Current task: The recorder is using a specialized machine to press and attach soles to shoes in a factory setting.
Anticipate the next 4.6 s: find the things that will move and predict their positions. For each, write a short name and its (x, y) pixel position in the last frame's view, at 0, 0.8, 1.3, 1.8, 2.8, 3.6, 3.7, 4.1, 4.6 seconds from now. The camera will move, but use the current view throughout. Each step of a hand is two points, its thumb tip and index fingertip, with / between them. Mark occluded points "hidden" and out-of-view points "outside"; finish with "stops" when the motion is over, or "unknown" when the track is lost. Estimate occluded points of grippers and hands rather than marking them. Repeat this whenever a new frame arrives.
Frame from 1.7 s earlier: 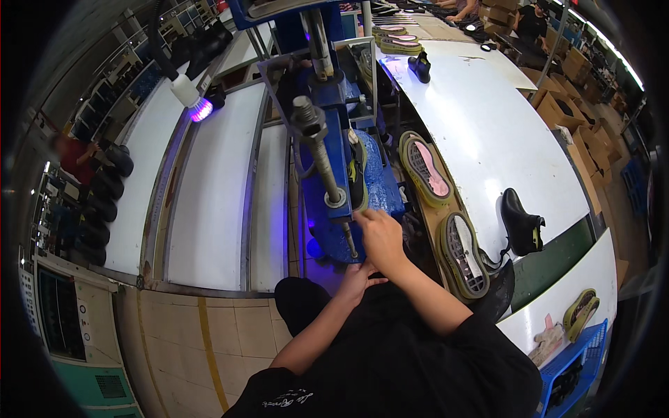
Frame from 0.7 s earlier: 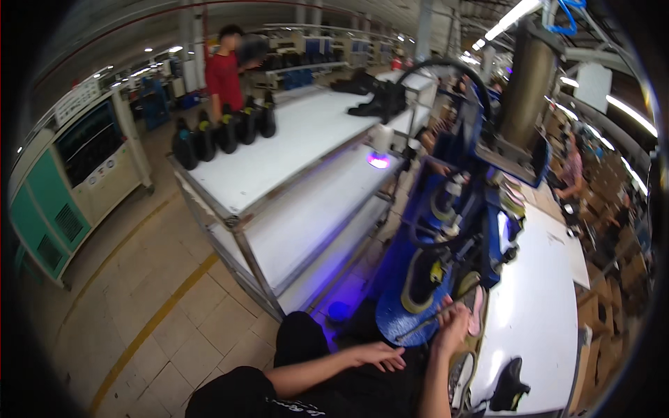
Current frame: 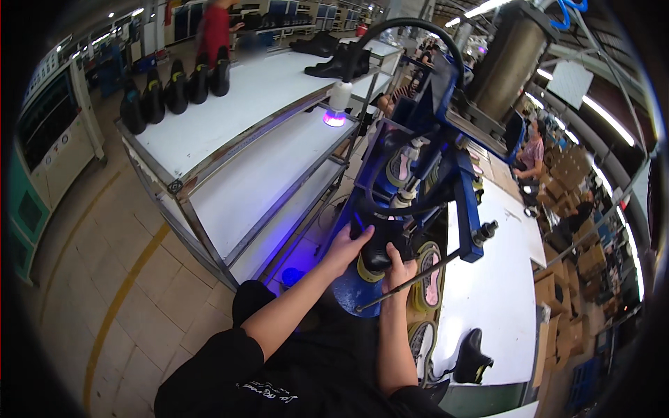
black ankle boot with yellow tab: (380, 240) (284, 205) (306, 164) (316, 195) (155, 132) hidden hidden hidden hidden
black ankle boot with yellow tab: hidden hidden hidden hidden hidden (481, 370) (481, 370) (473, 358) (464, 340)
thin silver marking pen: hidden hidden (410, 321) (345, 292) hidden hidden hidden hidden hidden
left hand: (367, 223)/(364, 222) (287, 194)/(314, 177) (301, 174)/(316, 169) (292, 187)/(309, 178) (205, 188)/(170, 180) (190, 175)/(137, 180) (194, 180)/(135, 189) (231, 207)/(165, 217) (313, 254)/(287, 230)
right hand: (389, 245)/(395, 240) (402, 299)/(373, 298) (412, 301)/(392, 286) (316, 270)/(342, 237) (168, 160)/(180, 141) (470, 397)/(473, 401) (467, 393)/(474, 397) (468, 376)/(472, 376) (454, 354)/(465, 353)

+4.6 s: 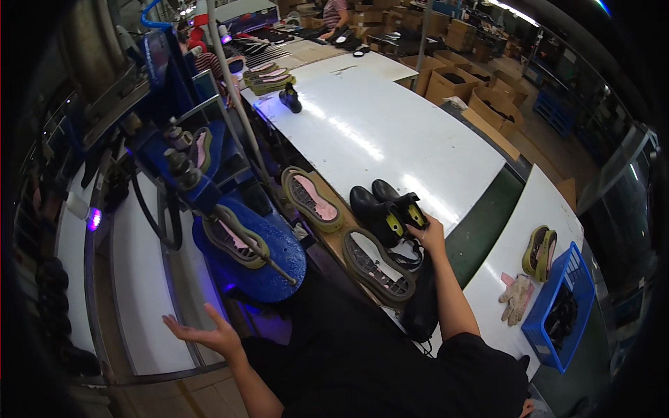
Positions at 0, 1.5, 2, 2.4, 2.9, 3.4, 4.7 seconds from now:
black ankle boot with yellow tab: (401, 206) (225, 237) (220, 231) (223, 235) (226, 239) (235, 231) (227, 233)
olive and pink sole mold: (235, 237) (239, 244) (237, 246) (240, 249) (239, 252) (246, 248) (240, 246)
thin silver marking pen: hidden (266, 234) (259, 239) (259, 243) (264, 253) (260, 257) (258, 261)
left hand: (201, 307)/(167, 319) (279, 249)/(229, 249) (276, 252)/(230, 250) (277, 253)/(232, 250) (203, 219)/(197, 211) (219, 209)/(218, 204) (202, 218)/(205, 215)
right hand: (408, 223)/(417, 212) (238, 223)/(249, 205) (234, 239)/(241, 220) (234, 238)/(242, 225) (241, 256)/(250, 225) stops

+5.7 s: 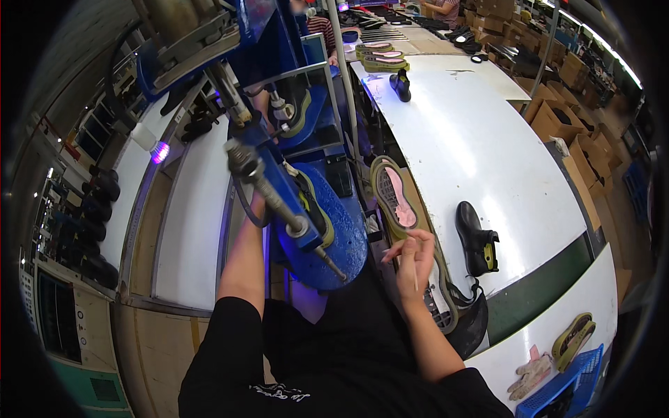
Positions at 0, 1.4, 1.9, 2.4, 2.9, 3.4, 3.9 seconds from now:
blue swivel press plate with clamp arm: (324, 230) (309, 223) (306, 226) (300, 236) (311, 235) (314, 224) (317, 225)
thin silver marking pen: (415, 274) (343, 205) (342, 198) (327, 200) (338, 221) (360, 229) (361, 230)
left hand: (277, 171)/(283, 178) (251, 214)/(255, 224) (255, 244)/(264, 252) (305, 278)/(313, 285) (364, 260)/(375, 259) (393, 242)/(400, 239) (262, 203)/(270, 216)
right hand: (413, 241)/(407, 230) (350, 211)/(347, 206) (350, 205)/(344, 200) (337, 204)/(329, 196) (352, 224)/(340, 221) (375, 237)/(362, 229) (376, 236)/(363, 229)

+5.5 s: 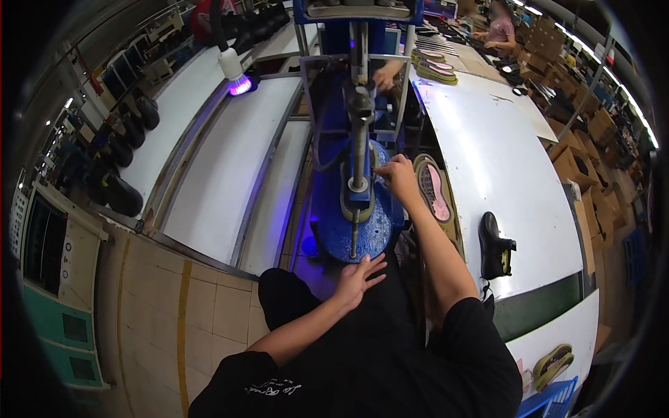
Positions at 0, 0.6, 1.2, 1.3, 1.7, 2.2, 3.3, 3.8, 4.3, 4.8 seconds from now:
black ankle boot with yellow tab: (353, 183) (353, 183) (353, 183) (353, 183) (353, 183) (358, 175) (271, 192) (243, 152) (255, 143) (212, 164)
thin silver marking pen: (377, 171) (374, 203) hidden hidden hidden hidden hidden (405, 261) (363, 302) (323, 292)
left hand: (366, 255)/(378, 259) (367, 256)/(376, 262) (369, 258)/(380, 260) (373, 258)/(383, 260) (375, 259)/(387, 270) (317, 208)/(328, 215) (263, 187)/(279, 167) (253, 150)/(256, 145) (252, 153)/(264, 146) (202, 174)/(196, 163)
right hand: (387, 174)/(378, 168) (384, 212)/(375, 203) (378, 231)/(376, 218) (386, 231)/(389, 219) (421, 203)/(411, 198) (355, 185)/(382, 160) (392, 229)/(360, 230) (392, 237)/(381, 220) (344, 287)/(348, 266) (226, 185)/(233, 164)

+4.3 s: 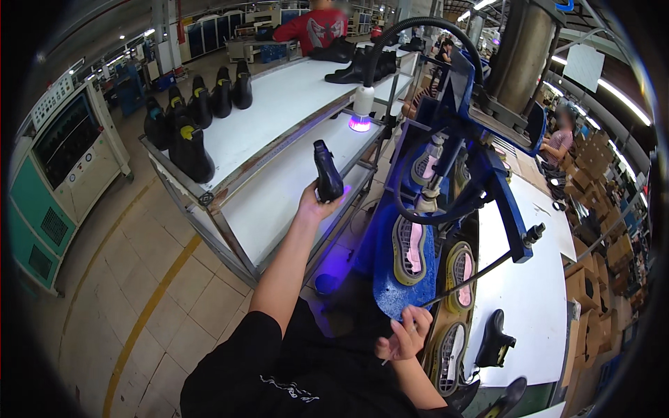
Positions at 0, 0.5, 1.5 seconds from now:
black ankle boot with yellow tab: (327, 172) (313, 182) (196, 150)
thin silver marking pen: (391, 353) (362, 335) (298, 286)
left hand: (319, 179)/(333, 178) (296, 185)/(287, 170) (235, 204)/(223, 198)
right hand: (378, 336)/(390, 318) (318, 208)/(331, 192) (276, 267)/(278, 247)

